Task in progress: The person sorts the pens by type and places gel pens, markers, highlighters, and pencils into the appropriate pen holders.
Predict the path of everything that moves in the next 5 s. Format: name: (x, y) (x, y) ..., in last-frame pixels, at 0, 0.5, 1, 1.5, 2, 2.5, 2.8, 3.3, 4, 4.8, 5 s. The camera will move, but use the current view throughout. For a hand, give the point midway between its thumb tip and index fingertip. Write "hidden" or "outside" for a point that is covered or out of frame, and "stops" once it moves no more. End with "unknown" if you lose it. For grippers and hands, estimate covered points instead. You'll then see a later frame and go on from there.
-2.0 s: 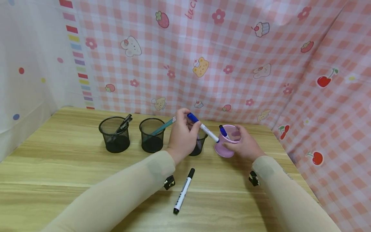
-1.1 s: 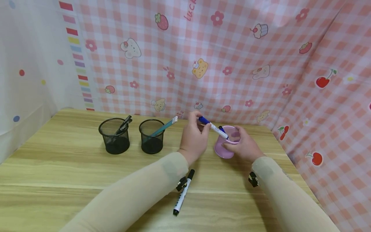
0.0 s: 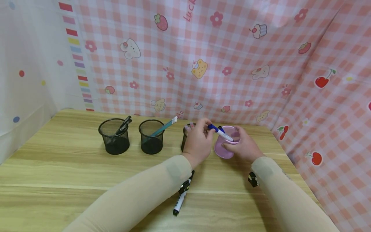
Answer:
white marker with blue cap: (221, 133) (227, 137) stops
white marker with black cap: (184, 193) (184, 193) (184, 193) (184, 193) (184, 193) (184, 193) (184, 193) (184, 192) (185, 190) (189, 179) (192, 175)
left hand: (211, 125) (213, 127) (213, 130) (206, 152) (193, 173) (190, 177) (191, 177) (191, 177) (192, 172) (196, 157) (198, 153)

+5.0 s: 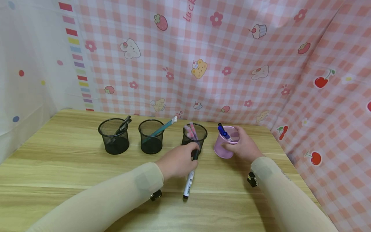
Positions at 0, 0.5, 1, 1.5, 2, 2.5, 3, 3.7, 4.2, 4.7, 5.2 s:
white marker with black cap: (191, 175) (198, 163) (204, 150) (205, 138) (207, 130) (211, 129) (212, 131) (214, 132) (216, 132) (219, 134) (223, 135)
left hand: (198, 153) (199, 142) (200, 132) (197, 124) (195, 120) (199, 120) (201, 123) (203, 124) (206, 124) (206, 123) (211, 124)

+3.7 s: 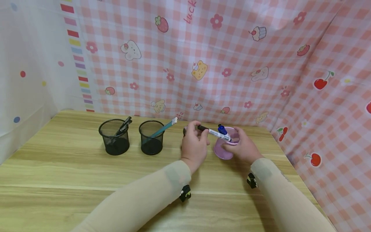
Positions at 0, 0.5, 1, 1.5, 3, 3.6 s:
white marker with black cap: (214, 133) (216, 133) (219, 135) (223, 136) stops
left hand: (203, 125) (206, 125) (206, 124) (211, 125) (201, 143) (179, 153)

